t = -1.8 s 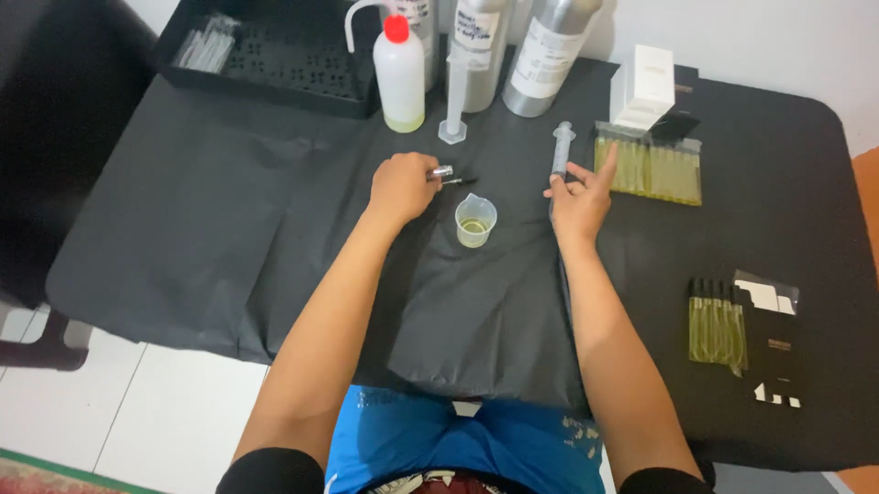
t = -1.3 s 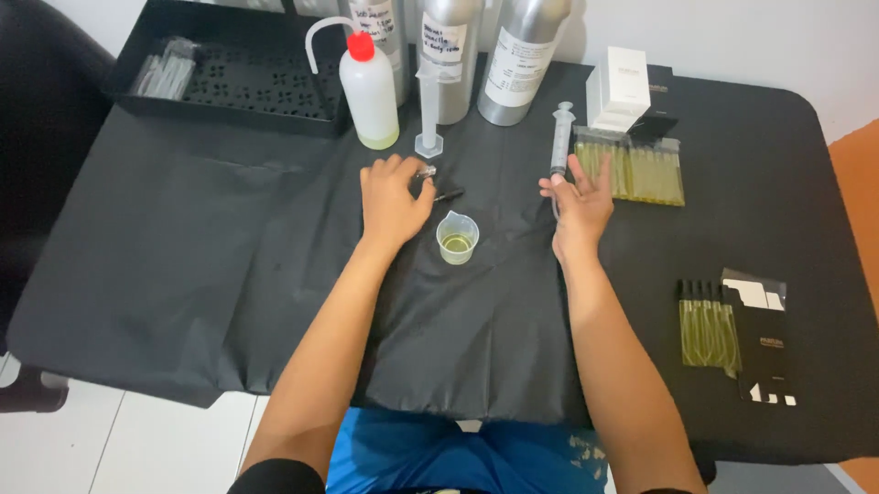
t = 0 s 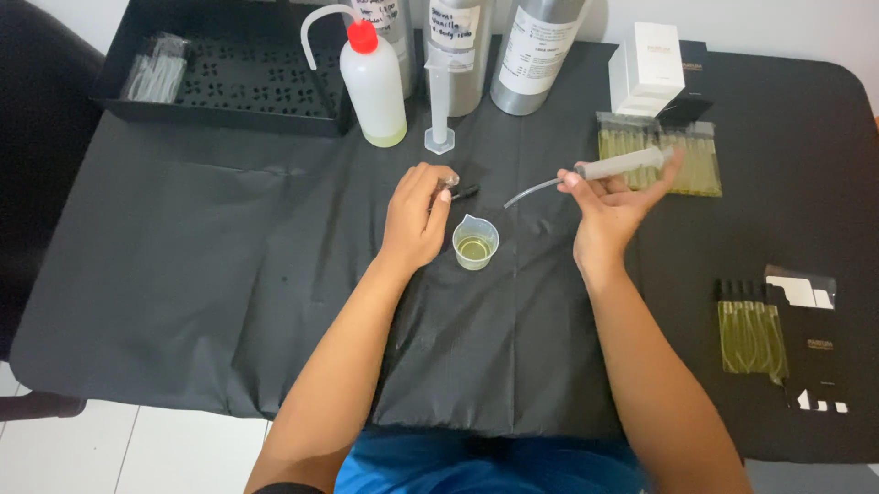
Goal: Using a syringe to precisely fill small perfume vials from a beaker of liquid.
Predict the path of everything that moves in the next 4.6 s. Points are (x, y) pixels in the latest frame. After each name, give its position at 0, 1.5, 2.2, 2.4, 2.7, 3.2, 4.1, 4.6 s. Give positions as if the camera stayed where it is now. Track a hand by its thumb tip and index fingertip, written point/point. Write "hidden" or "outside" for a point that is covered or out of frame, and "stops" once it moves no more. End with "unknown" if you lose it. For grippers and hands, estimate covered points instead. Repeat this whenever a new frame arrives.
clear plastic syringe: (618, 165) (598, 230) (562, 250) (565, 247) (570, 252) (569, 242) stops
small clear plastic beaker: (475, 243) (503, 237) (509, 246) stops
left hand: (443, 186)/(456, 184) (503, 257)/(511, 220) (510, 260)/(525, 225) stops
right hand: (567, 171)/(675, 154) (625, 233)/(581, 234) (573, 261)/(535, 268) (608, 264)/(540, 268) (590, 247)/(554, 270) (569, 250)/(542, 261) (590, 240)/(546, 266) (614, 241)/(543, 264)

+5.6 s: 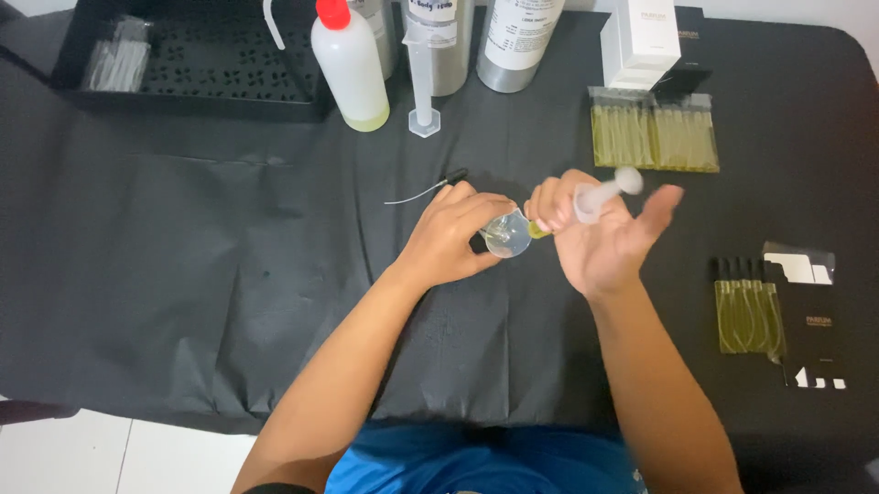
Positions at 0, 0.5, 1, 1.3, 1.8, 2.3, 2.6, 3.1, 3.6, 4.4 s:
clear plastic syringe: (586, 203) (570, 220) (564, 224) (555, 225) (545, 218) (559, 227) (559, 229) (559, 235) (560, 240) (548, 207)
right hand: (677, 190)/(566, 223) (595, 209)/(557, 240) (562, 237)/(540, 241) (562, 229)/(526, 243) (563, 212)/(522, 205) (567, 233)/(523, 232) (573, 235)/(525, 239) (580, 240)/(527, 247) (586, 248)/(526, 250) (558, 221)/(546, 191)

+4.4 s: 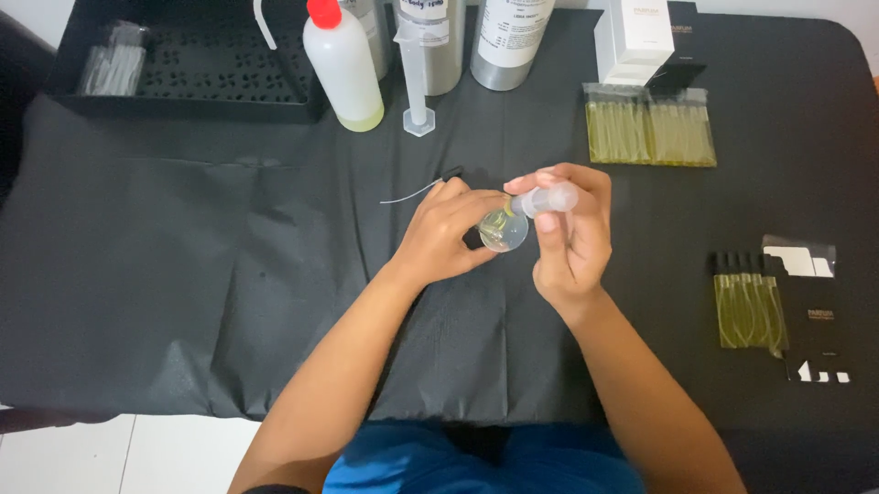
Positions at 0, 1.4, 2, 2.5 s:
clear plastic syringe: (538, 200) (563, 240) (569, 241) (576, 242)
right hand: (549, 214)/(537, 184) (594, 253)/(530, 232) (610, 258)/(534, 240) (633, 264)/(544, 246)

